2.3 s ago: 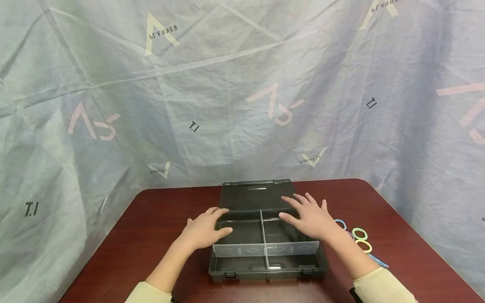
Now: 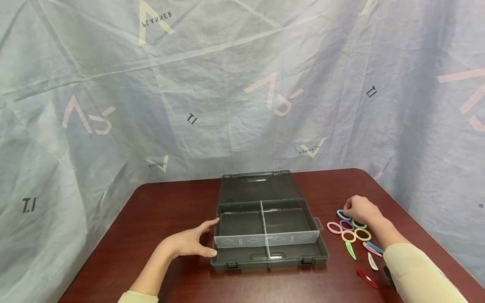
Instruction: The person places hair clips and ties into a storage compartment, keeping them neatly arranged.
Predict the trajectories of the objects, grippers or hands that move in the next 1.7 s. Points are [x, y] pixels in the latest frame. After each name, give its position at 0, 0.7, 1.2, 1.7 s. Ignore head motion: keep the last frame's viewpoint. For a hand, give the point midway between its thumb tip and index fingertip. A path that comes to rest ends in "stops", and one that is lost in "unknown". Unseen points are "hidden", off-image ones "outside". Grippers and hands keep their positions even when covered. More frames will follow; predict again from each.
blue hair tie: [344, 215] [335, 205] [318, 197] [300, 194]
right hand: [350, 215] [340, 204] [323, 195] [305, 191]

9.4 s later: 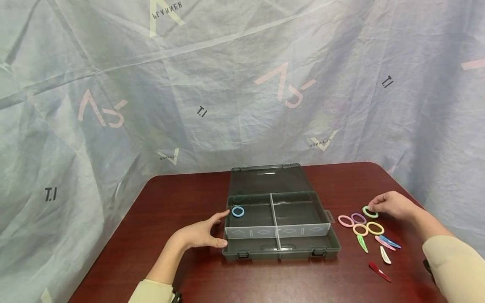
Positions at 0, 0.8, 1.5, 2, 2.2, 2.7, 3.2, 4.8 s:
green hair tie: [370, 211] [350, 194] [315, 186] [294, 187] [283, 187] [264, 190] [255, 197] [253, 210]
right hand: [371, 210] [352, 192] [318, 184] [295, 184] [284, 185] [267, 188] [257, 194] [253, 205]

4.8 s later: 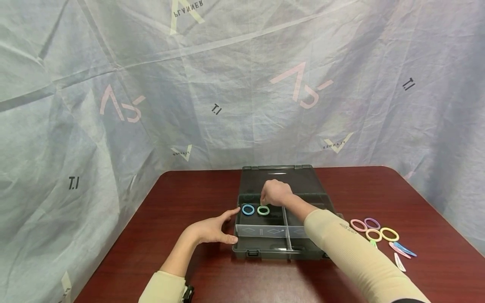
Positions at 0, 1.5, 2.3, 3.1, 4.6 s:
purple hair tie: [372, 223] [372, 223] [372, 223] [373, 221] [343, 196]
right hand: [264, 204] [337, 192] [371, 213] [372, 219] [343, 192]

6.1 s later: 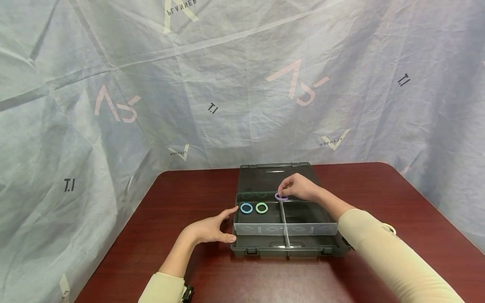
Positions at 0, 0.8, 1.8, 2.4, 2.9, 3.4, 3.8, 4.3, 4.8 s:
purple hair tie: [282, 197] [274, 201] [272, 207] stops
right hand: [282, 194] [275, 199] [277, 202] [277, 203] [279, 202] [280, 192] [305, 185] [353, 207] [357, 219]

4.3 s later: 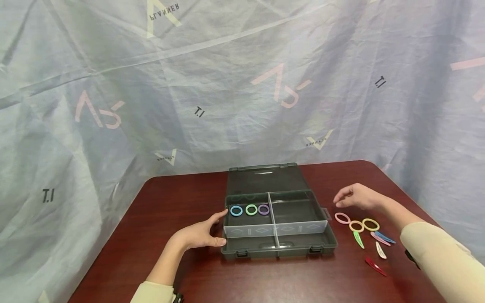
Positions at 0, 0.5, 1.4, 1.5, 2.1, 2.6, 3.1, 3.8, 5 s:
pink hair tie: [343, 218] [343, 218] [341, 209] [341, 208] [328, 199] [311, 194] [291, 193] [261, 198] [239, 217]
right hand: [338, 204] [342, 215] [341, 208] [340, 206] [327, 197] [311, 193] [291, 192] [260, 196] [240, 214]

